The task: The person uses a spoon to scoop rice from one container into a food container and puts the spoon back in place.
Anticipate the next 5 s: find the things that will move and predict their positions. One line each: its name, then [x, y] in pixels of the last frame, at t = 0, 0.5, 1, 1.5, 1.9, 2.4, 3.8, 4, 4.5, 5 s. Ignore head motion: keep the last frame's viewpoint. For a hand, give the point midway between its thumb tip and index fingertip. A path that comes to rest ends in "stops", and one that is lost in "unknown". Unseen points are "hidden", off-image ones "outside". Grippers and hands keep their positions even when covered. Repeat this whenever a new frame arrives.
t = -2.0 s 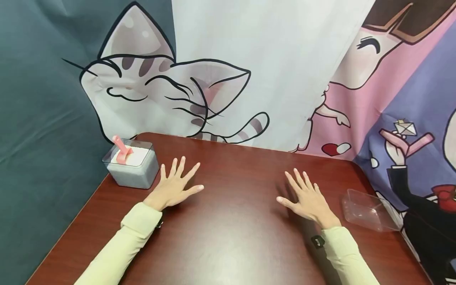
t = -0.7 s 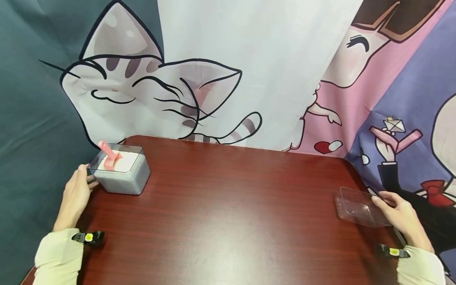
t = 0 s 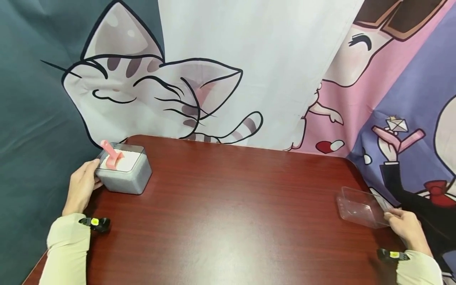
tall clear container of rice: [124, 169] [130, 170] [150, 171] [179, 173] [196, 176] [208, 178] [212, 180] stops
shallow clear food container: [364, 209] [347, 204] [320, 198] [294, 193] [276, 190] [263, 189] [265, 192] [260, 191] stops
left hand: [96, 164] [102, 167] [126, 168] [159, 169] [179, 172] [190, 176] [195, 176] stops
right hand: [390, 212] [371, 209] [341, 202] [313, 196] [295, 193] [282, 192] [286, 197] [290, 189] [247, 167] [208, 159]

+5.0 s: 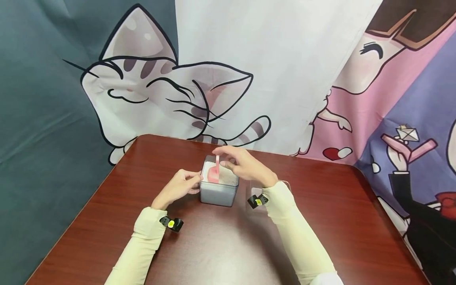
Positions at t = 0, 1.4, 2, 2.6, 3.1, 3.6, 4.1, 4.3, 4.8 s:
pink plastic scoop: [215, 170] [232, 159] [231, 164] [229, 165] [230, 166] stops
right hand: [217, 160] [242, 147] [245, 154] [246, 157] [248, 157] [247, 156] [250, 152] stops

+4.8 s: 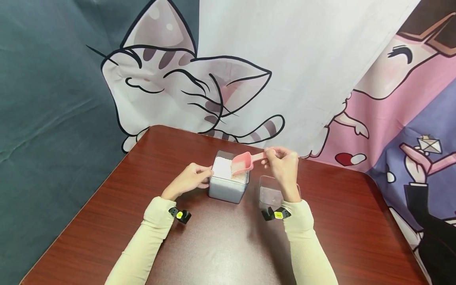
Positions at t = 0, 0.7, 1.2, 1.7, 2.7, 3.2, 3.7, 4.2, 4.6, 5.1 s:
pink plastic scoop: [247, 162] [248, 160] [241, 164] [233, 167] [235, 167] [238, 166] [241, 165] [245, 163] [255, 163] [278, 167]
right hand: [266, 150] [267, 149] [257, 153] [247, 158] [255, 159] [259, 159] [262, 159] [267, 158] [278, 158] [304, 164]

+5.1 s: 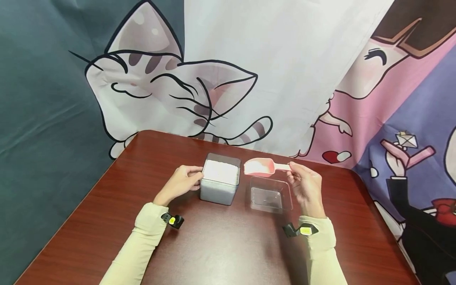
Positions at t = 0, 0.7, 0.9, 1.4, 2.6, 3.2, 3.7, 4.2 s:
pink plastic scoop: [266, 167] [285, 178] [284, 180] [285, 184] [289, 188] [286, 189] [284, 186] [275, 175]
right hand: [291, 163] [310, 175] [308, 176] [309, 179] [308, 178] [303, 180] [305, 179] [301, 169]

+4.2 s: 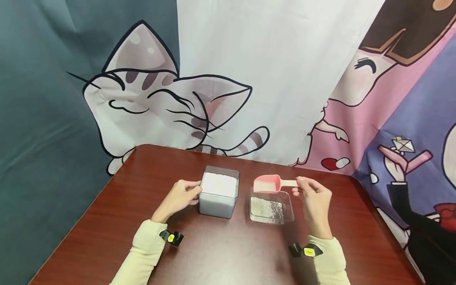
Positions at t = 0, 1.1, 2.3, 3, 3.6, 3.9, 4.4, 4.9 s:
pink plastic scoop: [274, 184] [235, 181] [234, 179] [228, 183] [223, 184] stops
right hand: [299, 178] [257, 174] [248, 170] [239, 176] [235, 177] [238, 177] [242, 177] [244, 178]

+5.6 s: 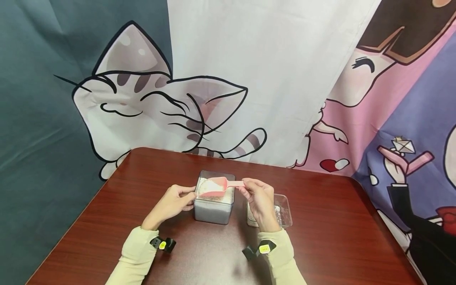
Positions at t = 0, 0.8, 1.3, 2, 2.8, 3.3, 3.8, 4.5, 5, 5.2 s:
pink plastic scoop: [221, 186] [235, 182] [256, 181] [285, 189] [299, 197] [301, 201] [301, 201] [297, 200] stops
right hand: [243, 181] [258, 178] [281, 178] [311, 186] [325, 192] [326, 194] [326, 193] [319, 191] stops

